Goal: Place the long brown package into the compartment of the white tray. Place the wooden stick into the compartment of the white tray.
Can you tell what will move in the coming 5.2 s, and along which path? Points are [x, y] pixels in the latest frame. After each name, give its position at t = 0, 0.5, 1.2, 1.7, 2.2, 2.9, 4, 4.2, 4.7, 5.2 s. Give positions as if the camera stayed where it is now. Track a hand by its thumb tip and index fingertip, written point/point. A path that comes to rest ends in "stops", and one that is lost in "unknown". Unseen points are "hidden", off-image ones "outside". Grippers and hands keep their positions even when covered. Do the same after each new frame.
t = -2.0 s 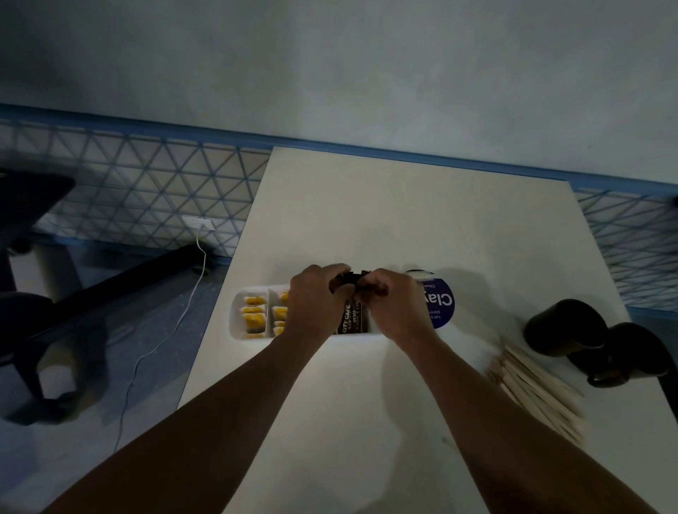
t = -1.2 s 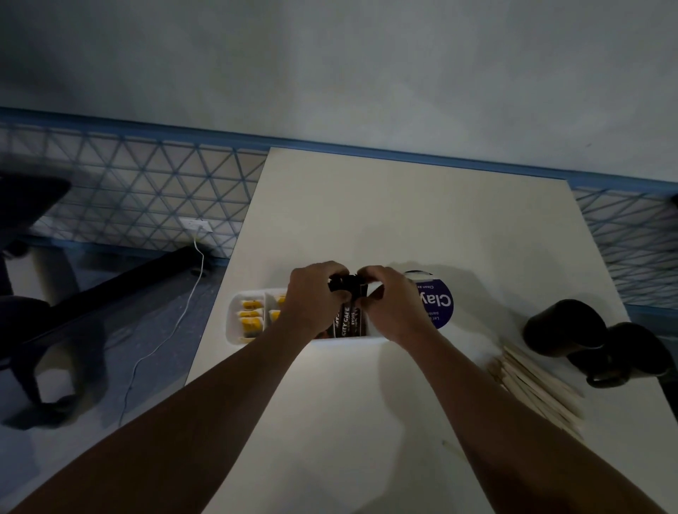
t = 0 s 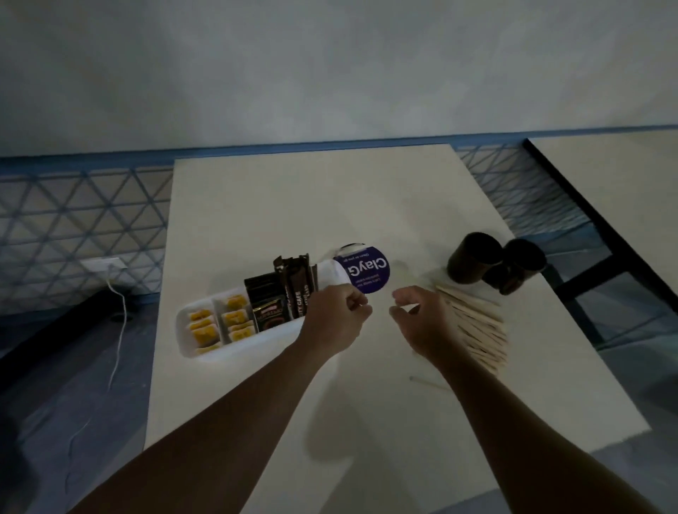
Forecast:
bunch of wooden sticks: hidden hidden hidden hidden hidden [436, 327] [404, 310] [385, 293] [323, 244] [320, 266]
bunch of wooden sticks: hidden hidden hidden hidden hidden [467, 306] [448, 293] [422, 272] [363, 232] [337, 255]
left hand: [368, 305]/[363, 303] [435, 346]/[424, 349] [461, 320]/[448, 335] [449, 315]/[447, 323] [459, 317]/[424, 313] [453, 319]/[444, 328] [417, 300]/[421, 299] [399, 282]/[406, 277] [333, 238]/[336, 229] [329, 259]/[334, 262]
right hand: [391, 307]/[393, 293] [470, 319]/[464, 304] [469, 319]/[474, 330] [464, 319]/[478, 328] [465, 315]/[478, 324] [464, 309]/[482, 328] [442, 287]/[438, 297] [422, 273]/[413, 280] [362, 227]/[351, 229] [334, 249]/[323, 253]

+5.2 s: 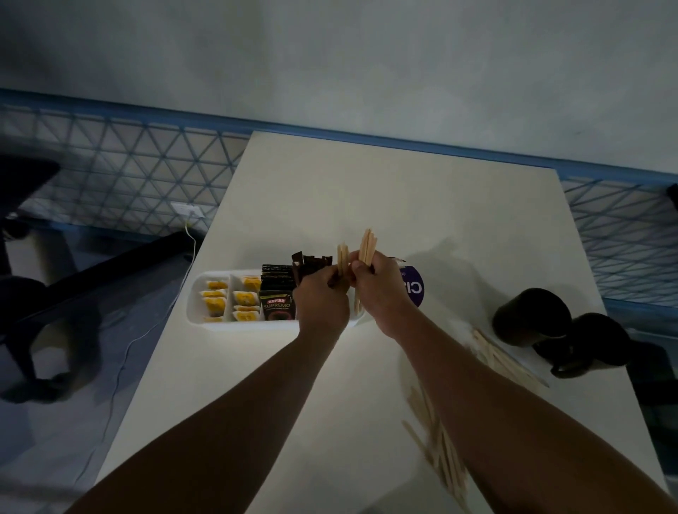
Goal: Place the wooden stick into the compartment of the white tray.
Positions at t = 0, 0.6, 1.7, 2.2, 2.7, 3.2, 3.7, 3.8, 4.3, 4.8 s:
bunch of wooden sticks: [343, 272] [356, 281] [344, 281] stops
bunch of wooden sticks: [363, 267] [360, 279] [353, 280] stops
bunch of wooden sticks: hidden hidden hidden hidden hidden hidden hidden [439, 390] [422, 367] [398, 329]
bunch of wooden sticks: hidden hidden hidden hidden hidden hidden hidden [512, 379] [493, 361] [441, 330]
left hand: [348, 270]/[354, 274] [351, 259]/[355, 251] [450, 390]/[430, 381] [480, 393]/[460, 397] [480, 385]/[473, 400] [486, 387]/[461, 386] [458, 386]/[463, 401] [454, 387]/[452, 392] [442, 383]/[436, 369] [407, 326]/[419, 322]
right hand: [357, 261]/[345, 262] [377, 259]/[372, 236] [496, 392]/[492, 366] [484, 383]/[503, 402] [484, 385]/[493, 397] [483, 375]/[505, 399] [510, 389]/[504, 401] [516, 392]/[506, 399] [487, 366]/[476, 367] [437, 331]/[420, 334]

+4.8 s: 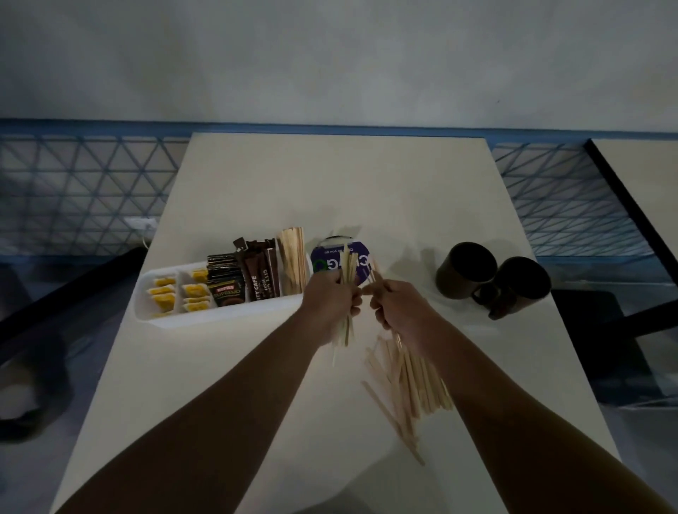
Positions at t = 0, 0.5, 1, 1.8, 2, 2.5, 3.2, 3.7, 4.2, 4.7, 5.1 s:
bunch of wooden sticks: [345, 298] [289, 214] [284, 239] [278, 235] [284, 243] [294, 258] [288, 260] hidden hidden hidden hidden
bunch of wooden sticks: [382, 291] [332, 239] [312, 243] [307, 221] [306, 235] [300, 255] [298, 259] hidden hidden hidden hidden
left hand: [350, 292]/[360, 287] [288, 208]/[292, 195] [286, 234]/[293, 225] [283, 228]/[282, 220] [282, 237]/[287, 234] [277, 221]/[271, 206] [378, 321]/[374, 317] [412, 346]/[402, 351] [424, 350]/[405, 338] [412, 345]/[403, 346] [398, 342]/[396, 346]
right hand: [379, 294]/[365, 298] [330, 245]/[312, 238] [304, 241]/[292, 237] [301, 216]/[291, 210] [300, 229]/[291, 229] [313, 245]/[308, 224] [417, 306]/[413, 298] [435, 349]/[451, 364] [428, 352]/[442, 360] [433, 353]/[442, 360] [438, 344]/[449, 357]

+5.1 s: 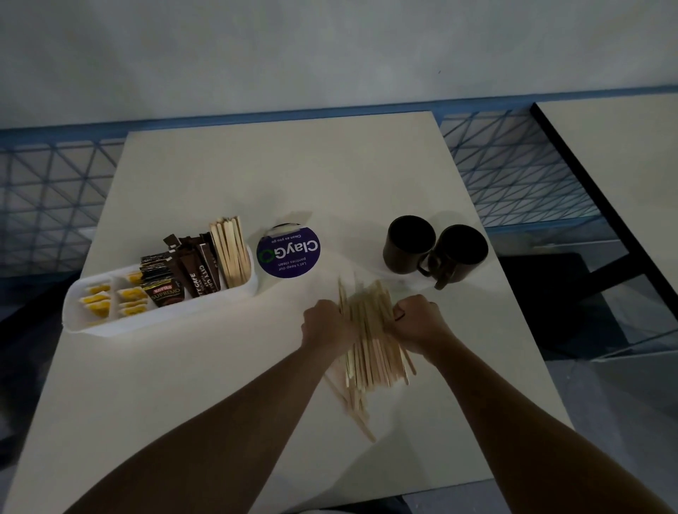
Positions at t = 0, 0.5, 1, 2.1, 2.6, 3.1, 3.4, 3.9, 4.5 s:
bunch of wooden sticks: [346, 323] [325, 299] [268, 244] [219, 244] [228, 249] [219, 251] hidden hidden hidden
bunch of wooden sticks: [395, 325] [384, 303] [306, 253] [237, 236] [236, 247] [234, 248] hidden hidden hidden
left hand: [344, 322]/[344, 327] [328, 301]/[333, 300] [266, 242]/[281, 245] [215, 244]/[224, 241] [205, 228]/[203, 217] [281, 271]/[280, 266] [328, 313]/[322, 311] [361, 327]/[345, 323] [361, 323]/[349, 318]
right hand: [384, 319]/[394, 331] [374, 294]/[369, 294] [303, 256]/[288, 256] [233, 237]/[225, 235] [247, 239]/[237, 229] [311, 259]/[308, 251] [370, 291]/[363, 283] [376, 319]/[394, 331] [388, 329]/[395, 334]

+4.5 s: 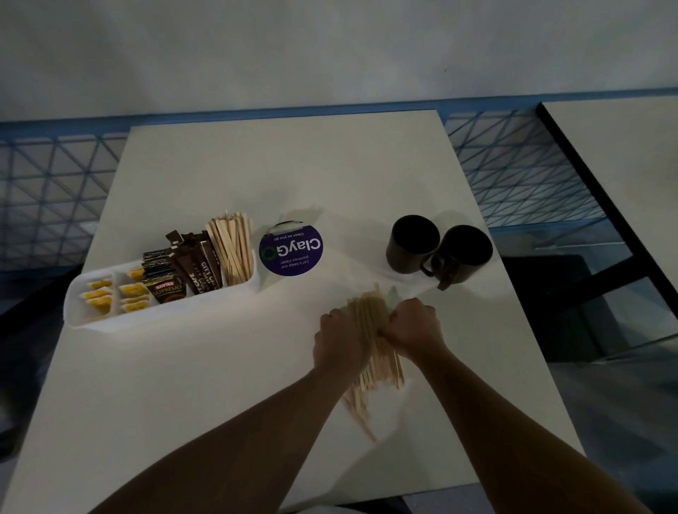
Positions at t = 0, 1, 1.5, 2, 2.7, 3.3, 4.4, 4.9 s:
bunch of wooden sticks: hidden [336, 296] [293, 263] [213, 213] [219, 242] [224, 246] [215, 243] [216, 245]
bunch of wooden sticks: hidden [389, 312] [328, 265] [249, 217] [230, 235] [230, 240] stops
left hand: [363, 322]/[351, 317] [340, 301]/[340, 301] [294, 271]/[308, 265] [212, 214]/[224, 204] [224, 246]/[230, 246] [200, 211]/[189, 187] [217, 218]/[214, 199] [231, 204]/[225, 191]
right hand: [390, 329]/[397, 335] [380, 305]/[378, 312] [334, 270]/[317, 266] [257, 215]/[242, 205] [237, 241]/[225, 232] [238, 235]/[247, 219] [240, 251]/[229, 212] [284, 264]/[285, 237]

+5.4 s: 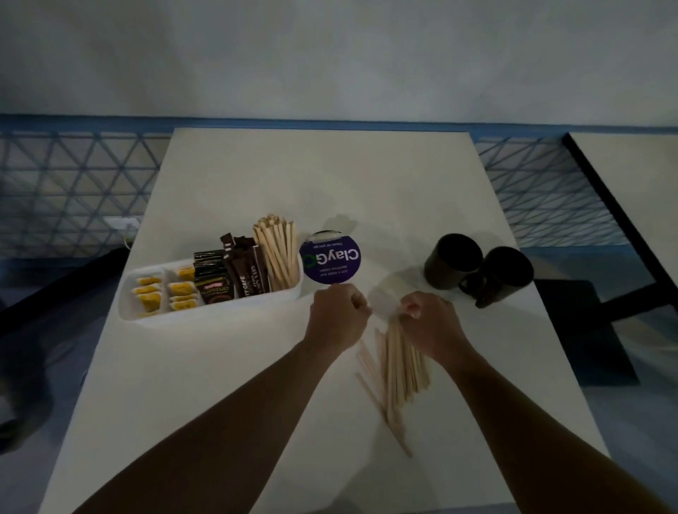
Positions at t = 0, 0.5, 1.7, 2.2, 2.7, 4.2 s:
bunch of wooden sticks: hidden hidden [374, 347] [355, 310] [299, 243] [279, 251]
bunch of wooden sticks: hidden hidden [426, 340] [398, 305] [330, 246] [292, 252]
left hand: [371, 305]/[364, 304] [393, 345]/[382, 346] [385, 342]/[377, 346] [363, 301]/[369, 302] [298, 237]/[308, 231] [255, 224]/[249, 211]
right hand: [402, 318]/[401, 305] [402, 340]/[422, 352] [434, 343]/[432, 347] [399, 303]/[386, 301] [329, 255]/[312, 245] [301, 245]/[292, 246]

